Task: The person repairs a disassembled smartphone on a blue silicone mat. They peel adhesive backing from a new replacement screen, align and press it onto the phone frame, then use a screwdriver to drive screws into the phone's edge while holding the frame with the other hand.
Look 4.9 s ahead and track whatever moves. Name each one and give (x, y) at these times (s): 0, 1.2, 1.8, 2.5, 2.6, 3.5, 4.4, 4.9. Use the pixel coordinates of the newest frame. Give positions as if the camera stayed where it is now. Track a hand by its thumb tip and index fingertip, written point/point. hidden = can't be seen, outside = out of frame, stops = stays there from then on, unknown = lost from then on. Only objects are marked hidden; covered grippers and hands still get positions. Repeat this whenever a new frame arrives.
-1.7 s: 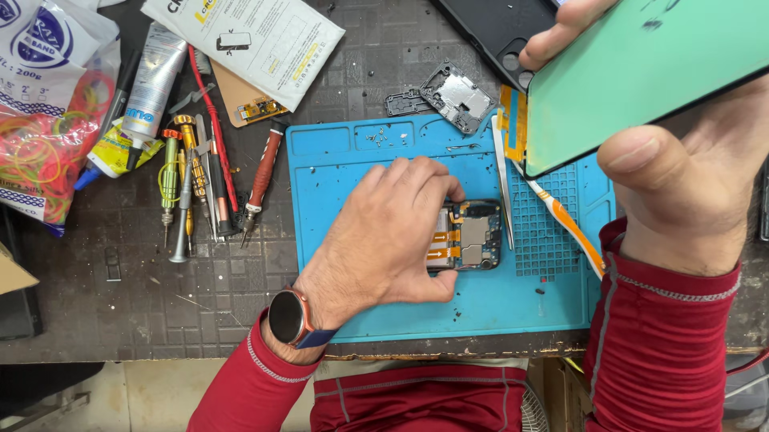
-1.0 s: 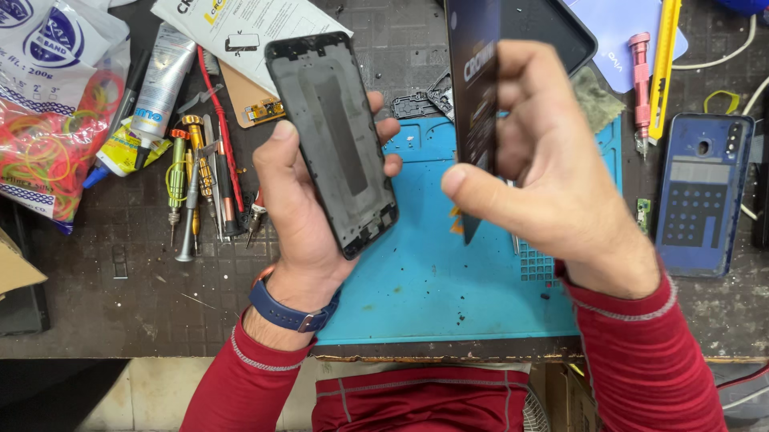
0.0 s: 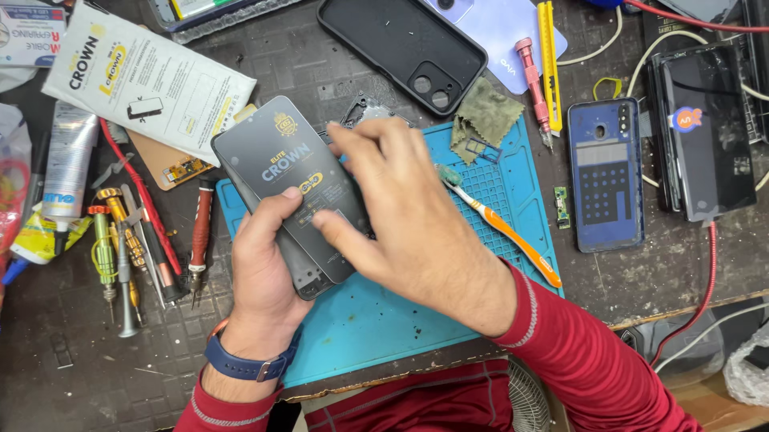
disassembled phone frame with battery: (292, 234) (278, 229) (274, 228) stops
Crown replacement LCD screen: (294, 186) (286, 188) (282, 187) (282, 183) (282, 182) (280, 184) stops
black smartphone with UV sticker: (709, 132) (709, 132) (709, 132) (709, 132) (709, 132) (709, 132) (699, 105) (744, 100)
red charging cable: (710, 282) (715, 241) (707, 221) (705, 230) (709, 233) hidden hidden hidden
left hand: (290, 191)/(322, 156) (275, 191)/(292, 141) stops
right hand: (320, 219)/(334, 124) (703, 208)/(724, 211) (718, 234)/(763, 216) (690, 223)/(710, 220) (694, 208)/(718, 210) (699, 223)/(761, 201) (662, 173)/(739, 145) (676, 181)/outside

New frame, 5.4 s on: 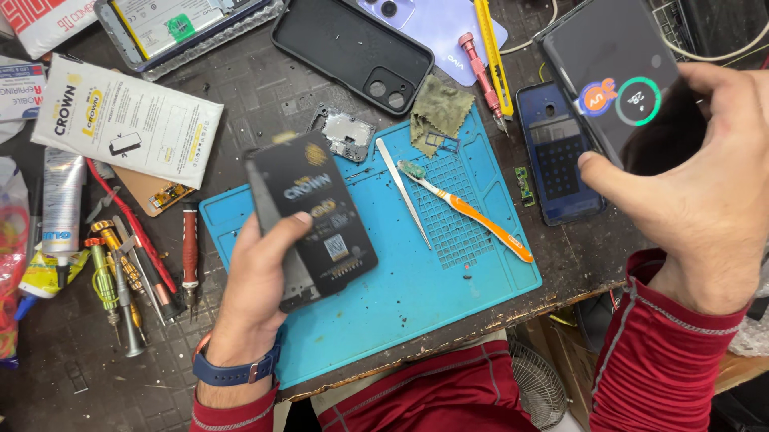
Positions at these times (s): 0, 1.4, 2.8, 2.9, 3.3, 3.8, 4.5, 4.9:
disassembled phone frame with battery: (286, 238) (305, 233) (296, 229) (289, 226) (282, 230) (279, 235) (268, 210) (271, 210)
Crown replacement LCD screen: (315, 214) (346, 229) (340, 226) (332, 220) (315, 198) (302, 193) (334, 137) (339, 142)
left hand: (302, 219)/(312, 195) (339, 232)/(338, 205) (330, 228)/(336, 200) (319, 222)/(323, 196) (301, 204)/(306, 180) (283, 200)/(295, 180) (243, 200)/(286, 164) (235, 209)/(305, 172)
right hand: (598, 163)/(683, 103) (209, 234)/(232, 211) (273, 219)/(290, 197) (208, 286)/(199, 241) (346, 191)/(352, 138) (345, 200)/(340, 196) (360, 157)/(340, 143) (358, 181)/(349, 141)

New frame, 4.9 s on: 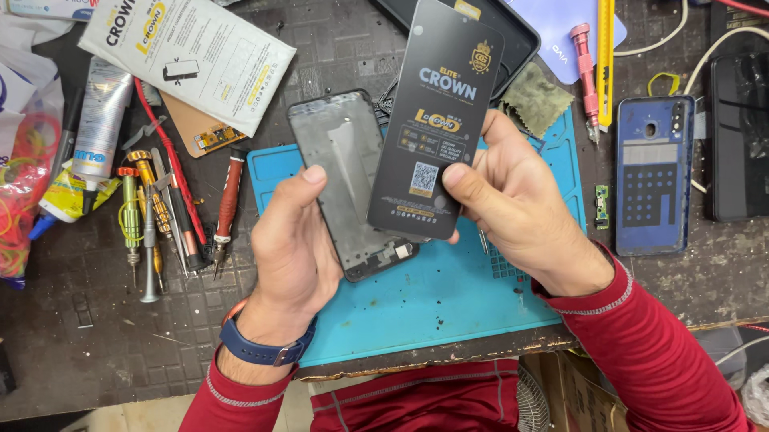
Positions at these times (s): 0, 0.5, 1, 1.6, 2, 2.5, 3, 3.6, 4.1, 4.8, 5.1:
disassembled phone frame with battery: (352, 184) (353, 200) (349, 201) (352, 202) (345, 199) (353, 175) (339, 189) (346, 169) (353, 185) stops
Crown replacement LCD screen: (435, 120) (418, 147) (408, 155) (413, 153) (412, 165) (388, 216) (404, 156) (381, 198) (364, 184) (355, 183) (357, 183)
left hand: (316, 175)/(396, 147) (303, 163)/(386, 143) (311, 164)/(400, 148) (309, 164)/(393, 150) (310, 165)/(410, 144) (313, 162)/(404, 150) (309, 163)/(397, 141) (304, 159)/(392, 141) (292, 154)/(378, 144) (318, 153)/(385, 146) (324, 153)/(382, 142)
right hand: (452, 170)/(442, 122) (431, 201)/(434, 153) (426, 203)/(432, 165) (427, 204)/(431, 161) (424, 215)/(430, 159) (416, 246)/(421, 202) (417, 205)/(426, 165) (410, 237)/(416, 192) (401, 229)/(403, 170) (394, 228)/(406, 150) (396, 226)/(411, 155)

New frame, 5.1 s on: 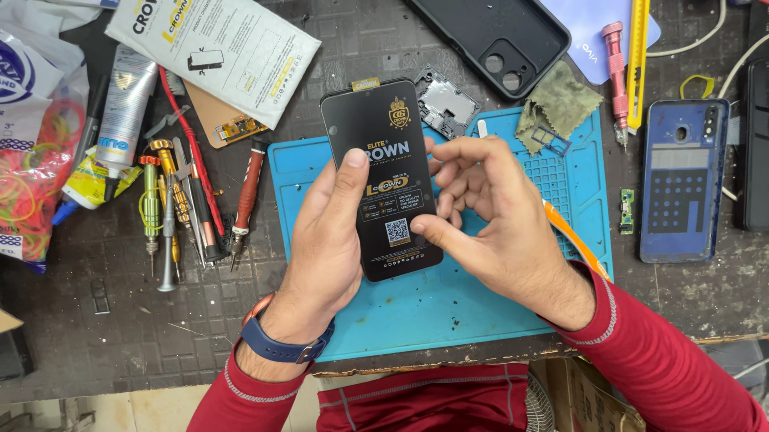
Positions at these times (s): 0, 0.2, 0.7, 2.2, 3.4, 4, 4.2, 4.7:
disassembled phone frame with battery: (381, 180) (383, 181) (384, 181) (381, 193) (318, 217) (323, 206) (326, 201) (334, 199)
left hand: (353, 150)/(410, 140) (357, 154)/(407, 143) (351, 155)/(410, 157) (371, 179)/(356, 130) (248, 166)/(334, 139) (267, 163)/(343, 107) (332, 199)/(351, 106) (341, 177)/(356, 110)
right hand: (419, 225)/(438, 154) (419, 222)/(436, 157) (420, 219)/(444, 166) (423, 237)/(422, 198) (414, 278)/(398, 264) (420, 263)/(393, 243) (418, 261)/(391, 235) (426, 255)/(406, 236)

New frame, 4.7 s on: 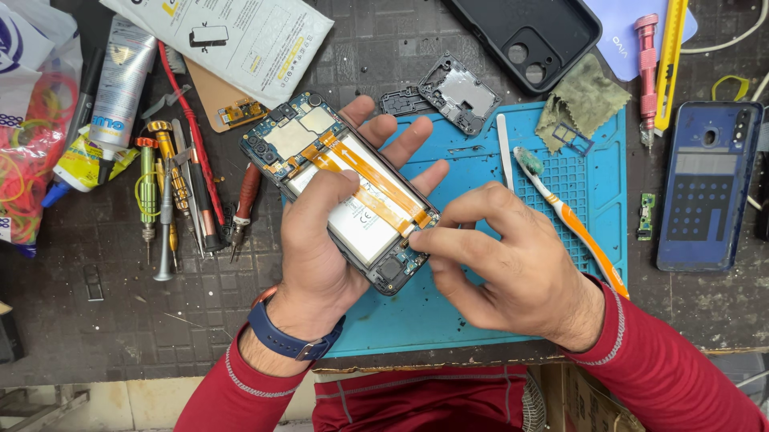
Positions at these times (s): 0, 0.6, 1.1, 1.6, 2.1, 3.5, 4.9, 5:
disassembled phone frame with battery: (341, 194) (337, 191) (338, 191) (335, 190) (340, 192) (387, 197) (420, 224) (417, 223)
left hand: (350, 172)/(368, 100) (328, 163)/(351, 109) (331, 163)/(356, 107) (327, 163)/(353, 107) (332, 165)/(358, 111) (398, 206)/(432, 122) (432, 247)/(461, 170) (426, 242)/(448, 161)
right hand: (436, 258)/(417, 238) (438, 246)/(407, 228) (440, 242)/(410, 229) (428, 249)/(416, 223) (430, 252)/(408, 229) (455, 214)/(465, 173) (454, 219)/(415, 183) (451, 218)/(414, 179)

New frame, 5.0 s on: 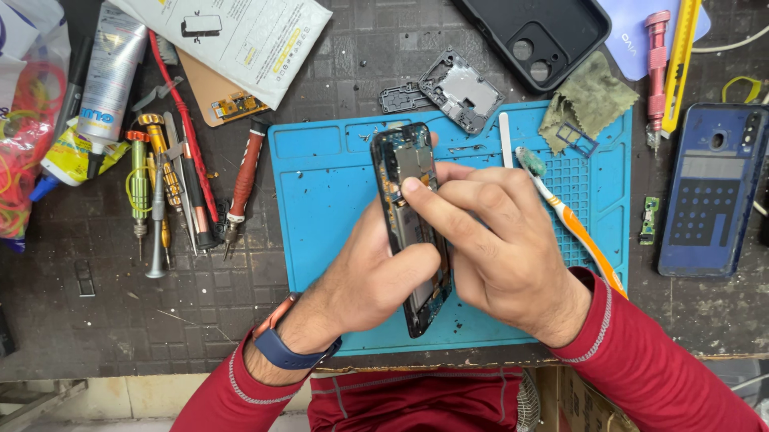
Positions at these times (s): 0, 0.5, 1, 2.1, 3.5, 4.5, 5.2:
disassembled phone frame with battery: (413, 228) (401, 208) (410, 200) (434, 214) stops
Crown replacement LCD screen: hidden (395, 210) (405, 203) (429, 215) stops
left hand: (422, 248)/(447, 165) (327, 173)/(389, 116) (393, 172)/(402, 139) (422, 171)/(430, 146) stops
right hand: (448, 224)/(411, 185) (415, 287)/(428, 216) (456, 257)/(454, 211) (475, 210)/(476, 206) (475, 212)/(474, 206) (474, 209)/(475, 206) (481, 207)/(484, 203)

